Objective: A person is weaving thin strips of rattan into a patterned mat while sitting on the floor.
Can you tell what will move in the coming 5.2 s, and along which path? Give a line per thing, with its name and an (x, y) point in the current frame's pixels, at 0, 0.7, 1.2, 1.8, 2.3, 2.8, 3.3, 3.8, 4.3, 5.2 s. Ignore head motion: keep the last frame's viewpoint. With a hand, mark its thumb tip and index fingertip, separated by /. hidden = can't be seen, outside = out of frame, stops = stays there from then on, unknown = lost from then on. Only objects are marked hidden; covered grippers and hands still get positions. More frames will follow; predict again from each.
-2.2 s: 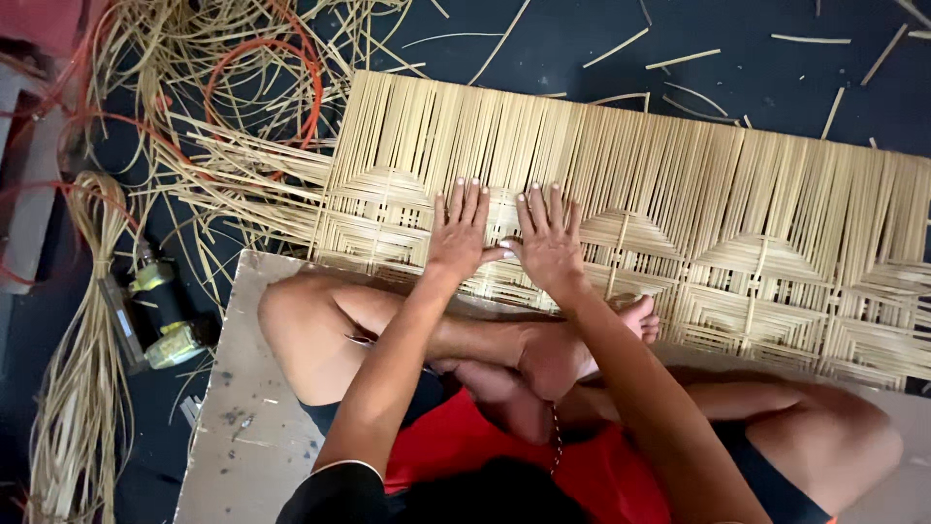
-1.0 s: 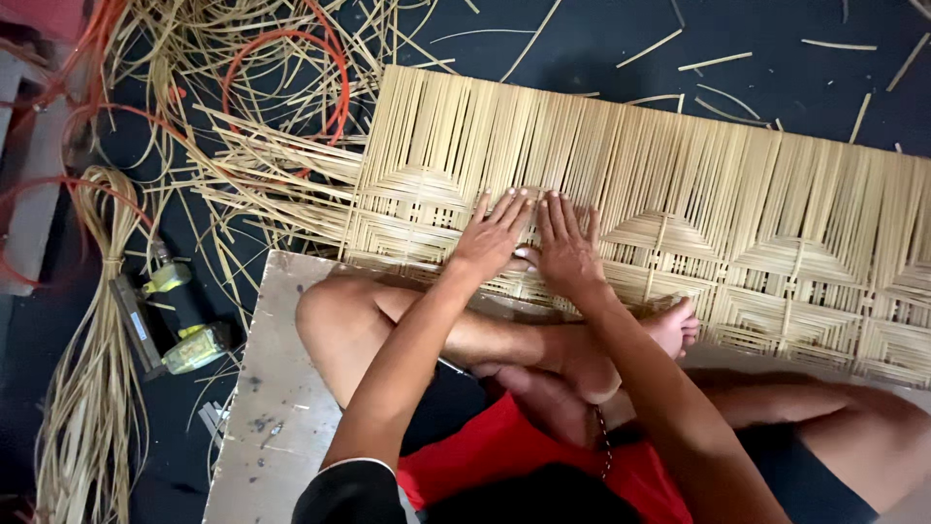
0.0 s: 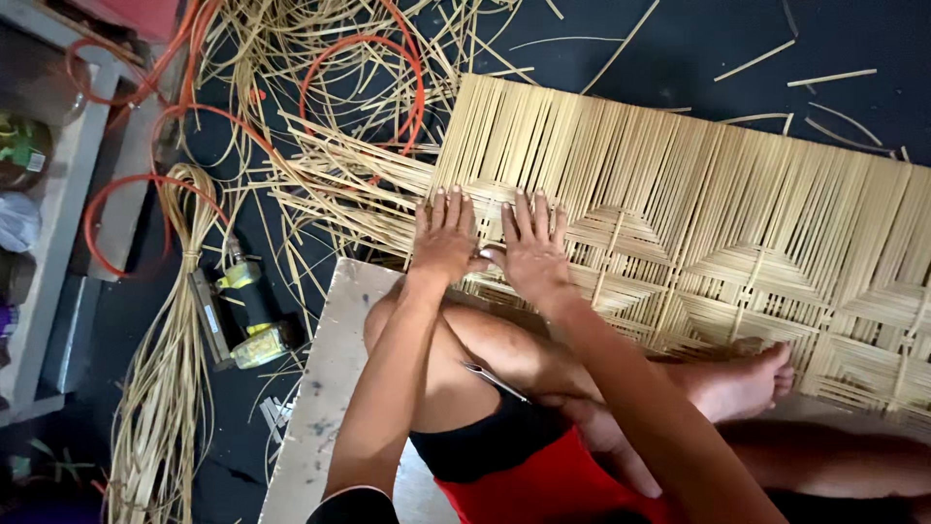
left hand: (492, 262)/(469, 202) (500, 259)/(469, 190) (497, 255)/(473, 188) (498, 254)/(474, 184) (498, 254)/(481, 181) (501, 254)/(480, 182) (507, 253)/(481, 180) (512, 248)/(483, 180) (541, 239)/(524, 174) (684, 305)/(676, 245)
right hand: (483, 252)/(504, 211) (487, 246)/(508, 205) (487, 241)/(511, 201) (489, 240)/(512, 200) (490, 231)/(509, 193) (493, 233)/(515, 190) (583, 250)/(622, 210) (625, 257)/(670, 215) (710, 286)/(755, 244) (768, 330)/(795, 276)

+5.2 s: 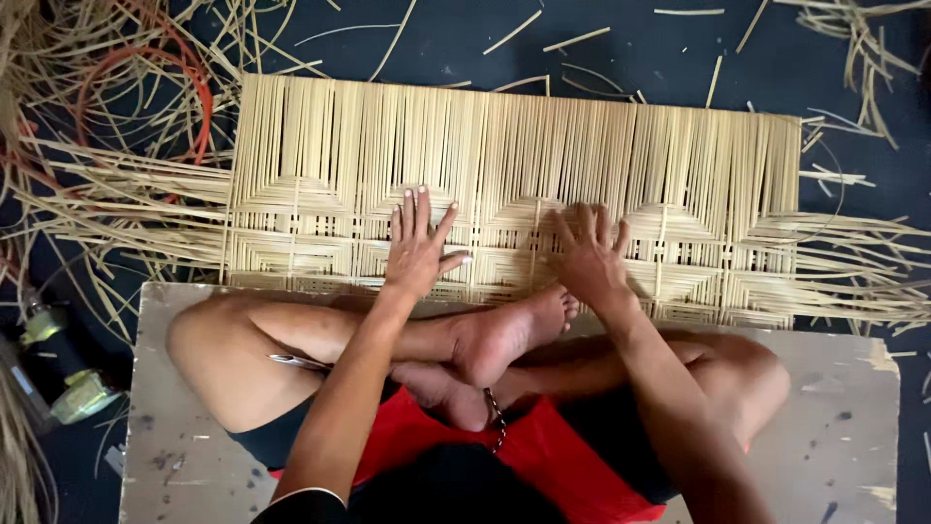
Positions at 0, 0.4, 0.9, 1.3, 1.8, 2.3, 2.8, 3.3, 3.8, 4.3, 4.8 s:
left hand: (471, 257)/(456, 206) (475, 261)/(459, 208) (516, 273)/(501, 222) (519, 279)/(500, 225) (564, 271)/(547, 223) (557, 273)/(552, 236) (569, 276)/(556, 228) (596, 269)/(581, 227) (628, 285)/(624, 230) stops
right hand: (545, 264)/(555, 213) (541, 275)/(552, 226) (541, 279)/(559, 235) (543, 273)/(568, 238) (570, 276)/(589, 234) (570, 272)/(590, 241) (574, 268)/(588, 232) (632, 265)/(659, 224) (687, 278)/(715, 244) stops

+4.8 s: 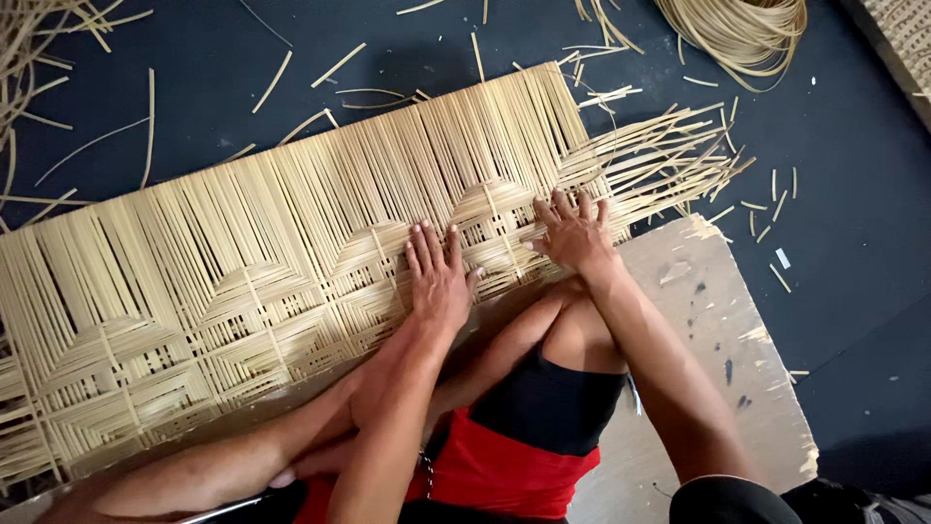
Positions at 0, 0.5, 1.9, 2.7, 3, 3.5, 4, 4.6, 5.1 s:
left hand: (483, 274)/(453, 229) (484, 272)/(451, 230) (485, 273)/(449, 223) (506, 292)/(478, 241) (508, 292)/(483, 244) (518, 316)/(497, 256) (515, 315)/(485, 256) (550, 281)/(544, 242) (548, 287)/(543, 245)
right hand: (527, 244)/(537, 203) (508, 244)/(510, 197) (497, 250)/(499, 202) (521, 233)/(519, 234) (520, 235)/(526, 228) (521, 232)/(531, 224) (584, 203)/(579, 195) (571, 212)/(566, 204) (573, 216)/(571, 207)

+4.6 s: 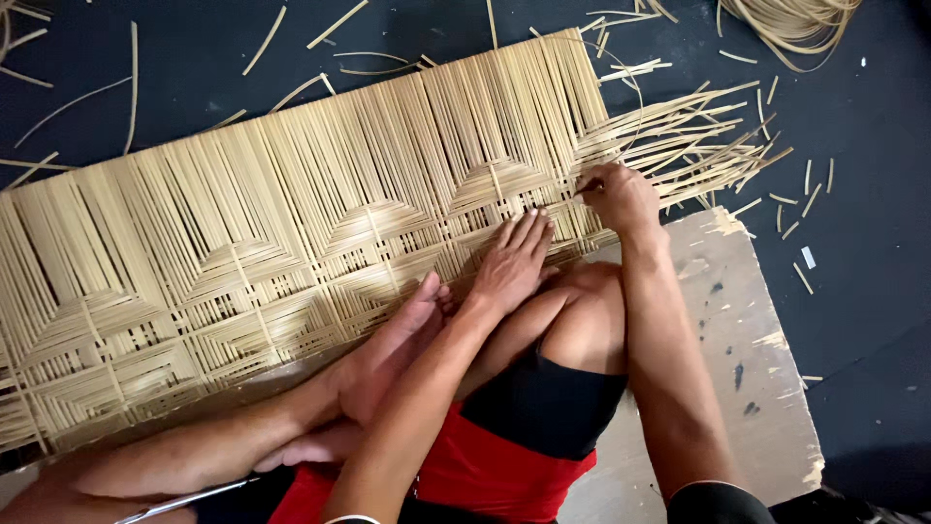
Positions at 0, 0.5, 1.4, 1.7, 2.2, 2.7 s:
left hand: (556, 270)/(552, 227) (553, 275)/(551, 230) (574, 257)/(570, 207) (570, 256)/(567, 206) stops

